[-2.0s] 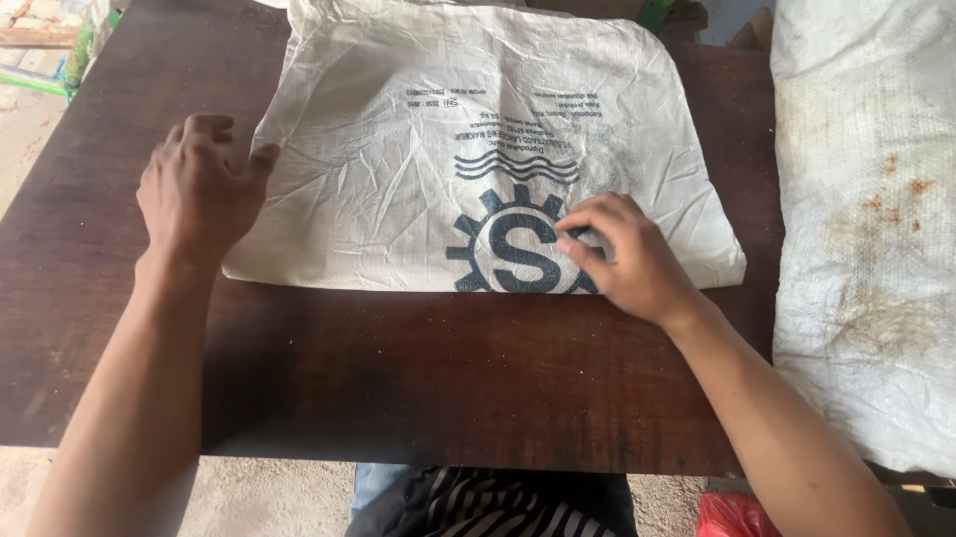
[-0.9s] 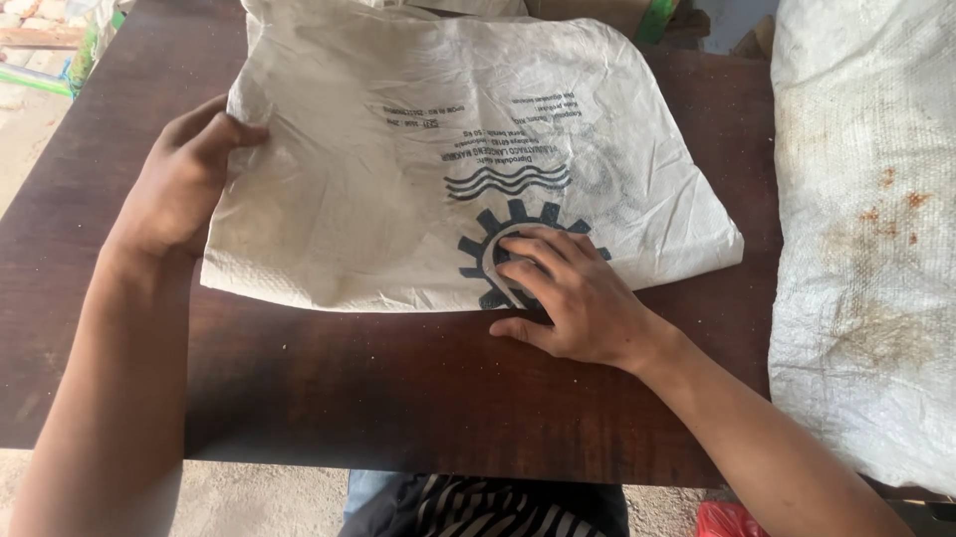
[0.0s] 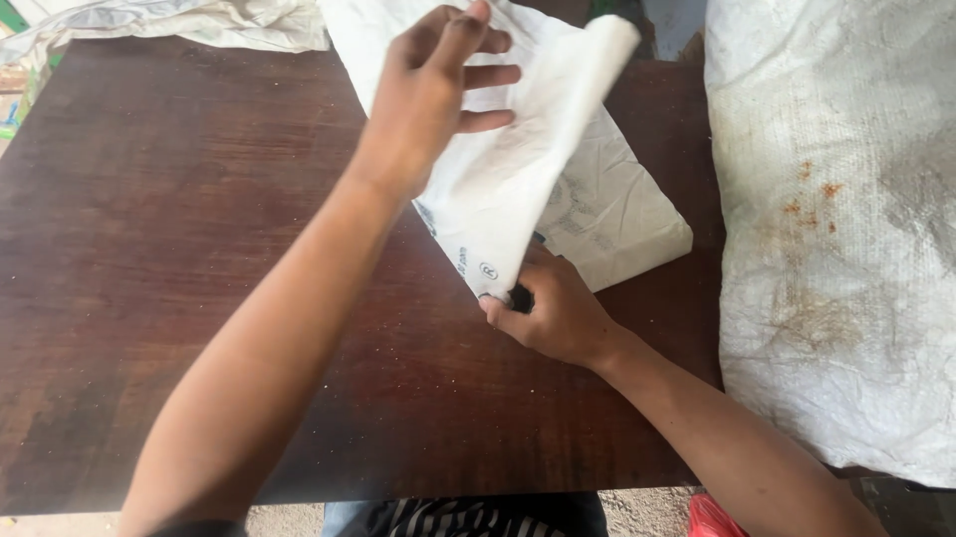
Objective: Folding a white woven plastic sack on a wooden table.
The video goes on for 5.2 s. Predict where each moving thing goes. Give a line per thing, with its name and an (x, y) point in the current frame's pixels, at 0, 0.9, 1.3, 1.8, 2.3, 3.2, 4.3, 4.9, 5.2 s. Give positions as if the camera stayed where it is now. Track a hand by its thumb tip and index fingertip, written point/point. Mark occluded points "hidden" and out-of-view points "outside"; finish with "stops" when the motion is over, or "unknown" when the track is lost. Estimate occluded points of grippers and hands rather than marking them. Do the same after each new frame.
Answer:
white woven sack with blue gear logo: (515, 142) (537, 130) (496, 126) (426, 131) (423, 150) (436, 131) (435, 175) stops
left hand: (481, 10)/(500, 34) (345, 13)/outside (287, 136)/(260, 78) (267, 156)/(254, 129) (286, 161)/(264, 168) (264, 166)/(269, 175) (286, 222)/(246, 179) (376, 248)/(383, 193) (376, 246)/(383, 192)
right hand: (484, 307)/(489, 290) (594, 251)/(568, 212) (641, 219)/(625, 192) (611, 179)/(610, 192) (603, 169)/(596, 194) (626, 170)/(626, 175) (610, 206)/(602, 178) (566, 208)/(586, 175) (488, 244)/(494, 188)

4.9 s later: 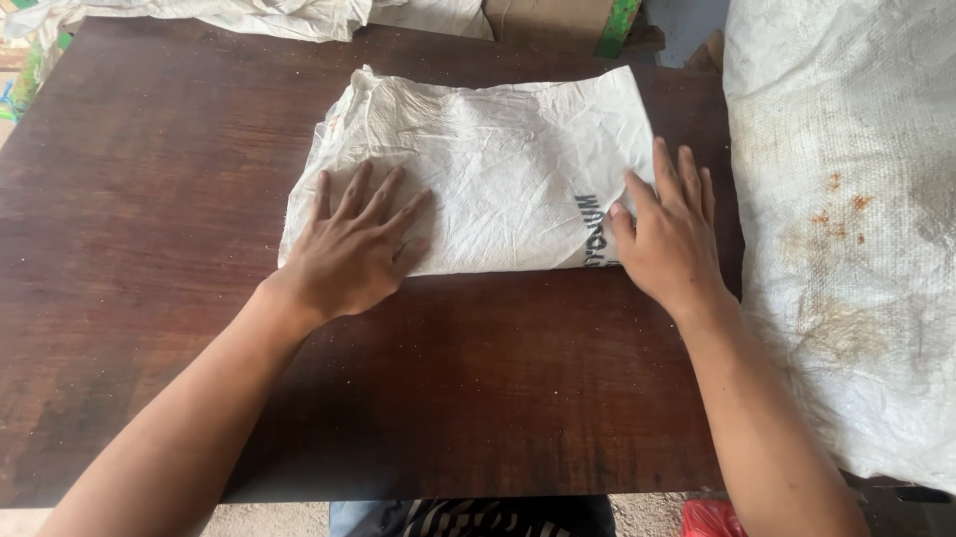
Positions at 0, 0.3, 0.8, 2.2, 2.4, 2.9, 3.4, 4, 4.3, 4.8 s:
white woven sack with blue gear logo: (478, 176) (484, 177) (481, 176) (484, 171) (482, 172) (481, 172) (476, 175) (483, 180) (482, 205) (485, 215)
left hand: (427, 243)/(432, 188) (427, 241)/(432, 187) (425, 237)/(427, 183) (337, 145)/(320, 147) (338, 143)/(313, 137) (363, 172)/(305, 128) (345, 162)/(302, 126) (359, 151)/(315, 101) (346, 148)/(351, 150) (349, 193)/(396, 182)
right hand: (611, 209)/(630, 178) (537, 243)/(543, 188) (539, 256)/(551, 190) (544, 245)/(553, 188) (544, 245)/(552, 189) (534, 250)/(543, 192) (499, 289)/(495, 243) (587, 227)/(562, 231) (604, 209)/(583, 214) (611, 218)/(569, 204)

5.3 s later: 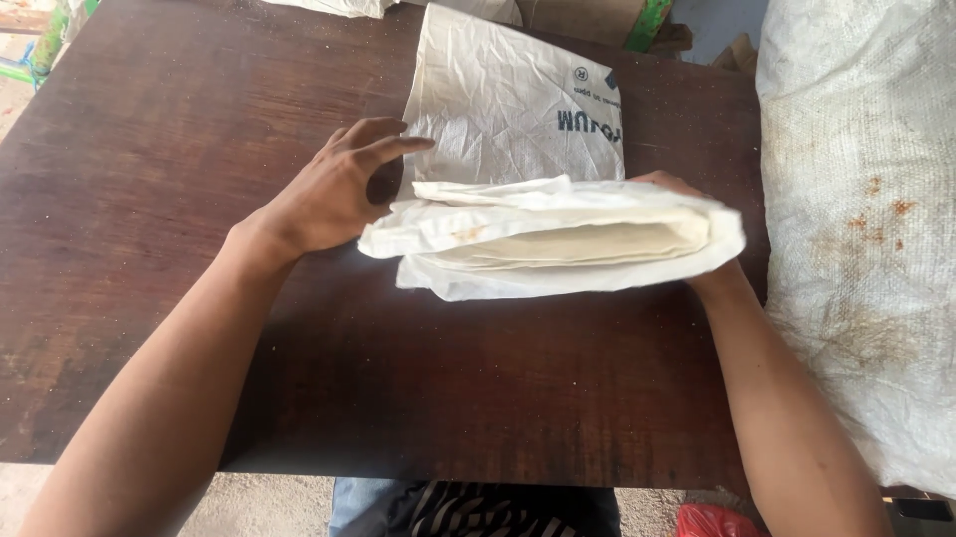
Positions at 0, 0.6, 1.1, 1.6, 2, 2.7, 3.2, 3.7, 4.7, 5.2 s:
white woven sack with blue gear logo: (530, 179) (518, 204) (514, 200) (526, 129) (504, 140) (494, 167) (497, 166) (498, 170) stops
left hand: (392, 206)/(430, 146) (423, 204)/(422, 166) (421, 223)/(433, 194) (432, 183)/(361, 221) (422, 164)/(359, 201) (421, 174)/(386, 134) (414, 177)/(393, 141) (403, 178)/(386, 94) (506, 251)/(519, 197) (506, 251)/(520, 194)
right hand: (632, 202)/(626, 184) (604, 246)/(613, 207) (595, 261)/(589, 209) (619, 208)/(608, 210) (612, 194)/(610, 221) (587, 217)/(581, 194) (584, 223)/(582, 188) (577, 231)/(577, 187) (573, 238)/(573, 192) (570, 235)/(569, 193)

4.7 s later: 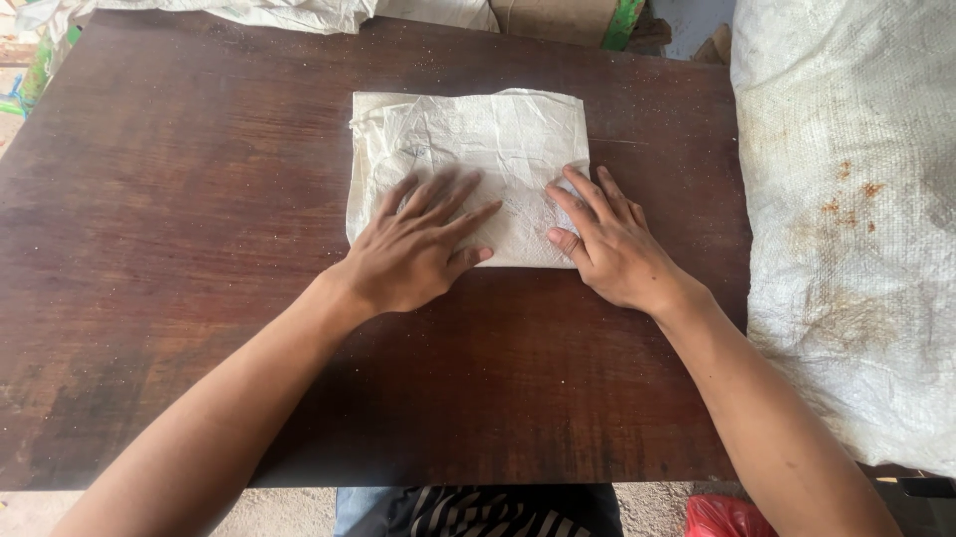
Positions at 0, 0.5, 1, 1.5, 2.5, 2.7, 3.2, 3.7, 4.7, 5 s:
right hand: (554, 235)/(552, 190) (550, 233)/(548, 191) (521, 254)/(536, 242) (511, 264)/(535, 246) (520, 265)/(539, 245) (544, 265)/(547, 248) (567, 269)/(573, 236) (597, 266)/(578, 236) (589, 266)/(579, 231) (591, 263)/(568, 237)

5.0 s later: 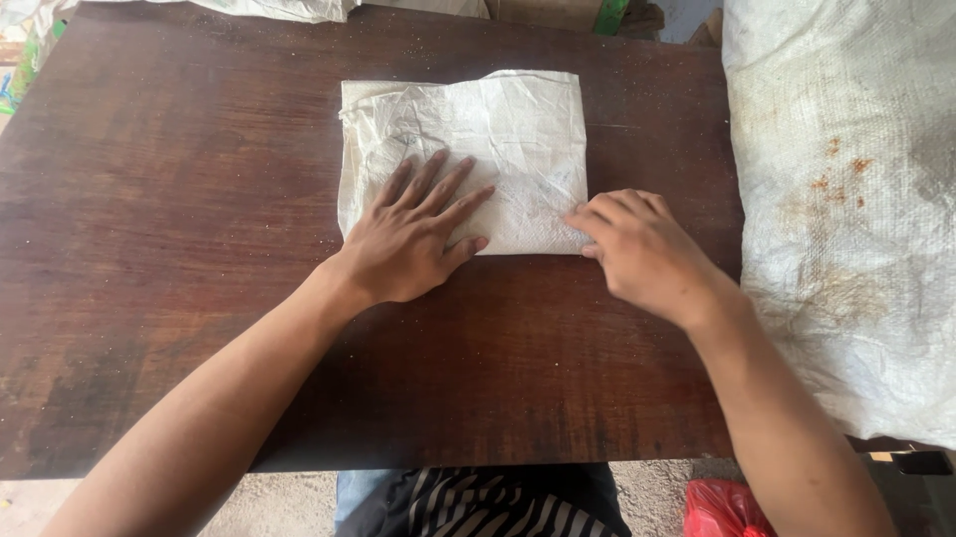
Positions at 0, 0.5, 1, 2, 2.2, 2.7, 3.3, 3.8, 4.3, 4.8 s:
white woven sack with blue gear logo: (463, 164) (466, 166) (470, 165) (472, 181) (477, 177) (497, 179) (499, 180) (493, 181) (500, 164) (499, 169)
left hand: (483, 238)/(492, 179) (486, 245)/(488, 178) (434, 193)/(437, 155) (405, 187)/(418, 189) (362, 173)/(420, 168) (414, 245)/(453, 133) (420, 206)/(443, 175) (415, 216)/(432, 182) (435, 190)/(406, 214) (422, 161)/(373, 210)
right hand: (587, 248)/(563, 223) (516, 261)/(500, 228) (574, 210)/(539, 214) (584, 216)/(534, 210) (583, 219)/(543, 211) (595, 201)/(576, 183) (575, 220)/(570, 193) (560, 241)/(559, 207) (573, 210)/(564, 204) (570, 186)/(583, 227)

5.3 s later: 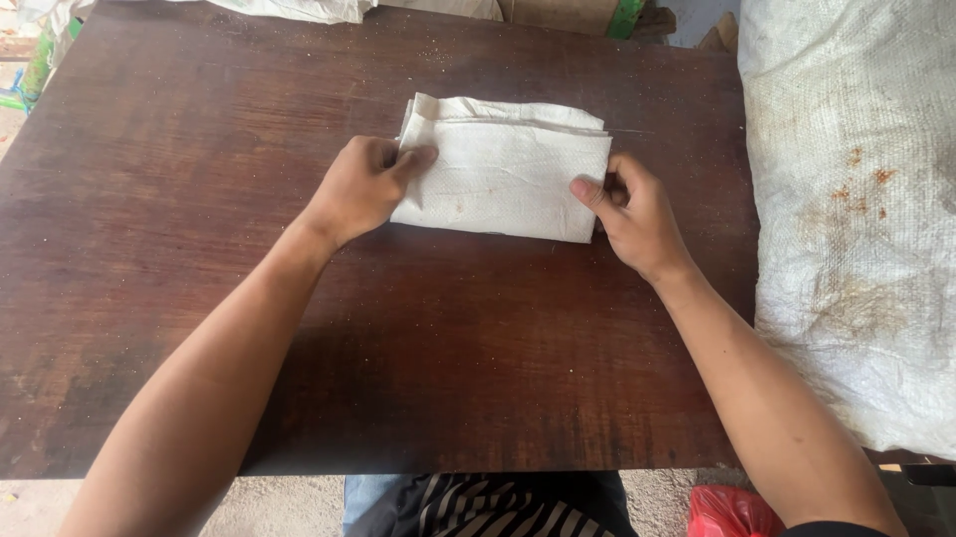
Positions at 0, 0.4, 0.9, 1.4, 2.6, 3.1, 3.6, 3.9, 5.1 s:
white woven sack with blue gear logo: (502, 170) (502, 170) (496, 172) (491, 169) (485, 165) (484, 165) (481, 168) (483, 167) (486, 174)
left hand: (433, 156)/(403, 201) (438, 141)/(427, 173) (438, 147)/(416, 161) (432, 130)/(411, 133) (405, 216)/(384, 211) (412, 216)/(376, 212) (414, 190)/(383, 210) (423, 183)/(388, 157) (500, 242)/(485, 147)
right hand: (574, 186)/(579, 185) (570, 183)/(588, 159) (568, 195)/(550, 155) (540, 222)/(545, 164) (539, 223)/(542, 164) (539, 222)/(542, 165) (539, 223)/(542, 164) (538, 224)/(541, 166) (526, 243)/(546, 160)

